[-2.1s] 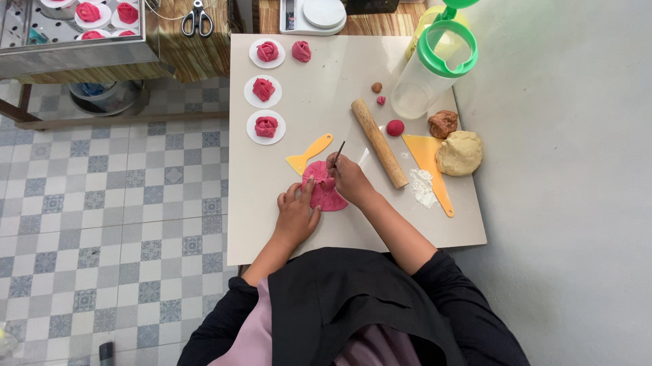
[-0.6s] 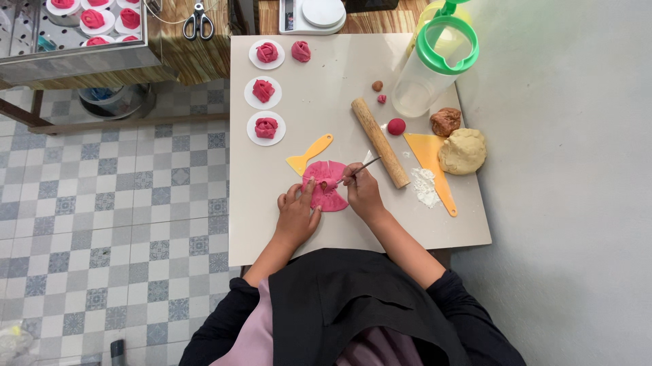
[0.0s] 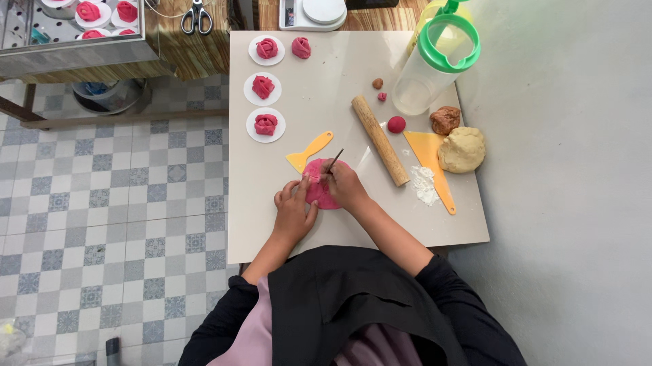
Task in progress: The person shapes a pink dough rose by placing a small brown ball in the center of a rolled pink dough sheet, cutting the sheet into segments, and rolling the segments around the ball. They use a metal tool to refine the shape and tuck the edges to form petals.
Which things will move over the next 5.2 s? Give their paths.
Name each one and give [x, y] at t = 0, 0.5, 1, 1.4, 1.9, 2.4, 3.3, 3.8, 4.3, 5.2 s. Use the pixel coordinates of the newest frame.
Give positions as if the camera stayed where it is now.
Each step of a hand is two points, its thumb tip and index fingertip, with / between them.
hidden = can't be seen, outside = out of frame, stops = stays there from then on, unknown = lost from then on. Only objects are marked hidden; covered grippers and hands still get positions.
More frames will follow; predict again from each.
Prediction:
thin metal rod tool: [332, 164] [355, 161] [361, 169] stops
left hand: [314, 201]/[308, 176] [310, 200]/[303, 175] [292, 196]/[286, 173] [292, 195]/[288, 174] [306, 197]/[306, 177] [311, 179]/[310, 176] [316, 175]/[317, 172] [314, 172]/[315, 170] [318, 173]/[325, 168] [320, 178]/[328, 161]
right hand: [328, 175]/[321, 175] [364, 177]/[363, 163] [308, 214]/[316, 198] [313, 200]/[317, 199] [324, 180]/[326, 181] [332, 191]/[336, 191] [335, 192]/[333, 192] [338, 190]/[338, 186] stops

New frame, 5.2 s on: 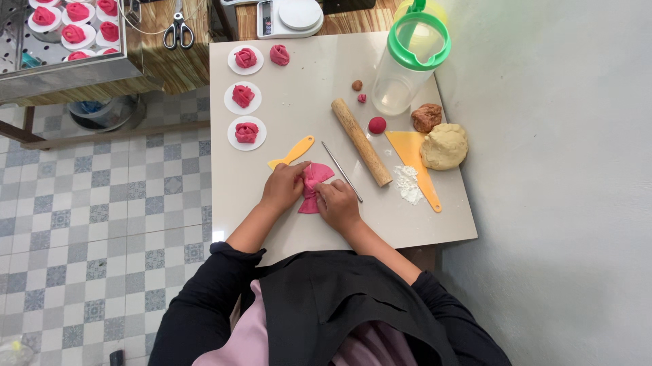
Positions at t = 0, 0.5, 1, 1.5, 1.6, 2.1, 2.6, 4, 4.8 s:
thin metal rod tool: [341, 171] [341, 171] [341, 171] [341, 171] [341, 171] [340, 169] [336, 171] [311, 184] [313, 161]
left hand: [300, 182]/[307, 165] [299, 179]/[308, 164] [304, 175]/[308, 160] [303, 177]/[306, 172] [303, 175]/[307, 172] [293, 169]/[298, 167] [304, 198]/[304, 173] [292, 193]/[299, 173] [292, 191]/[293, 164]
right hand: [318, 195]/[316, 188] [320, 192]/[319, 187] [322, 194]/[319, 189] [320, 194]/[320, 189] [321, 193]/[320, 190] [342, 180]/[351, 178] [329, 181]/[327, 178] [304, 192]/[307, 190] [310, 167]/[309, 164]

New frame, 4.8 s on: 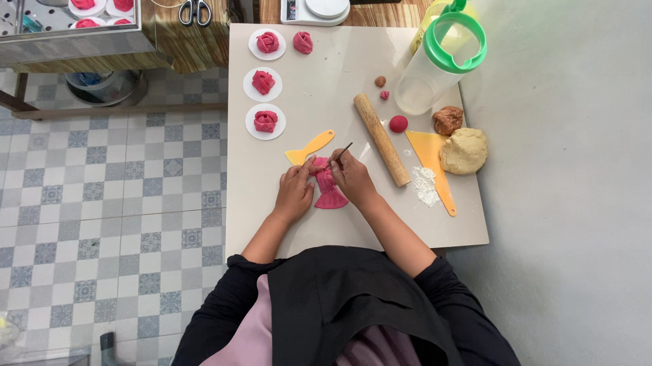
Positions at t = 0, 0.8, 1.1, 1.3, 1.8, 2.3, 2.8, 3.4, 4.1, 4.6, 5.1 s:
left hand: [311, 185]/[315, 157] [313, 185]/[304, 151] [309, 183]/[299, 150] [311, 185]/[304, 152] [310, 186]/[307, 154] [308, 186]/[306, 155] [308, 186]/[306, 156] [305, 183]/[301, 155] [317, 193]/[316, 158] stops

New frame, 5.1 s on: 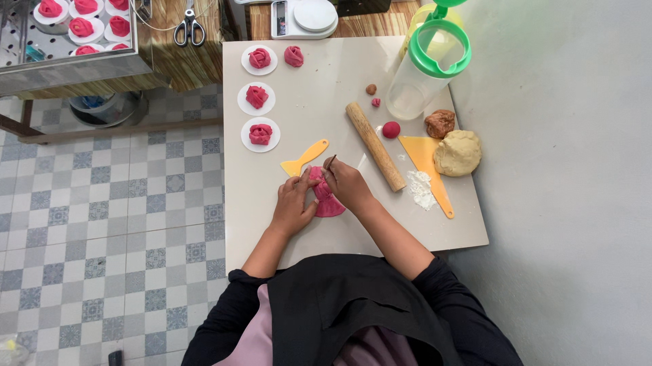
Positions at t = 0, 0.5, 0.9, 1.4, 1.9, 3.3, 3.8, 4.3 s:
thin metal rod tool: [330, 166] [357, 165] [340, 169] [337, 170] [370, 164] [363, 160] stops
left hand: [315, 203]/[310, 167] [319, 211]/[314, 169] [318, 209]/[308, 164] [318, 209]/[308, 165] [315, 205]/[308, 165] [310, 198]/[305, 165] [307, 187]/[305, 163] [321, 175]/[322, 173]
right hand: [325, 170]/[325, 169] [347, 167]/[349, 168] [332, 175]/[333, 172] [331, 173]/[332, 170] [364, 171]/[362, 160] [338, 173]/[337, 163] [335, 171]/[334, 174] [330, 176]/[332, 164]

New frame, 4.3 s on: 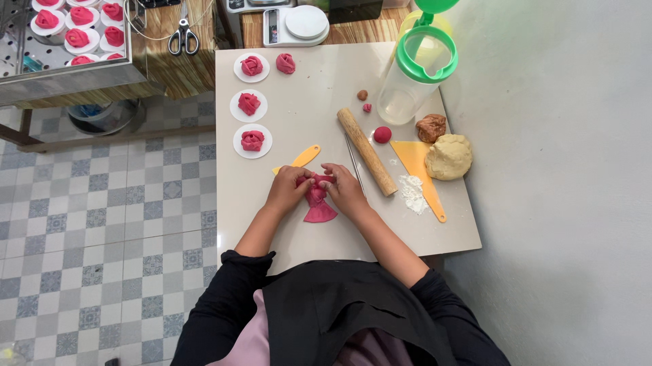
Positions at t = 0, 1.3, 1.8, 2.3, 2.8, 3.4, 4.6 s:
left hand: [312, 181]/[313, 179] [303, 193]/[304, 187] [300, 192]/[302, 185] [300, 193]/[302, 186] [300, 195]/[302, 186] [301, 194]/[302, 185] [300, 192]/[299, 190]
right hand: [321, 182]/[323, 170] [324, 189]/[318, 178] [324, 188]/[319, 184] [324, 190]/[320, 184] [325, 187]/[322, 179] [327, 189]/[324, 179] [358, 185]/[360, 177]

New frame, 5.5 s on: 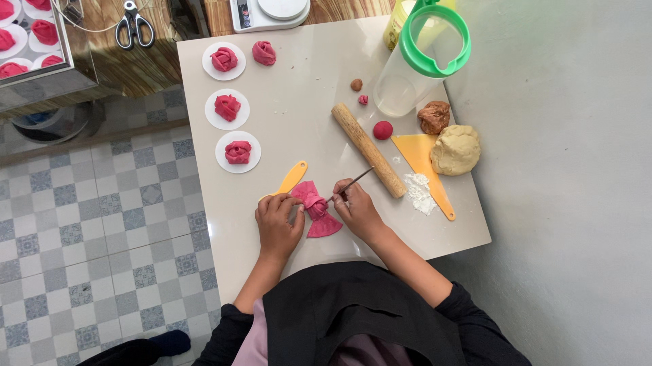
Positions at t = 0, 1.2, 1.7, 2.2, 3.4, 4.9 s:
thin metal rod tool: [348, 185] [345, 175] [363, 172] [300, 189] [312, 218] [325, 223]
left hand: [301, 208]/[300, 204] [298, 208]/[296, 201] [296, 211]/[296, 209] [296, 213]/[297, 212] [289, 230]/[290, 220] [322, 244]/[302, 215]
right hand: [336, 195]/[335, 193] [361, 194]/[361, 190] [341, 192]/[346, 180] [304, 207]/[306, 200] [340, 213]/[339, 213] [338, 234]/[339, 205]

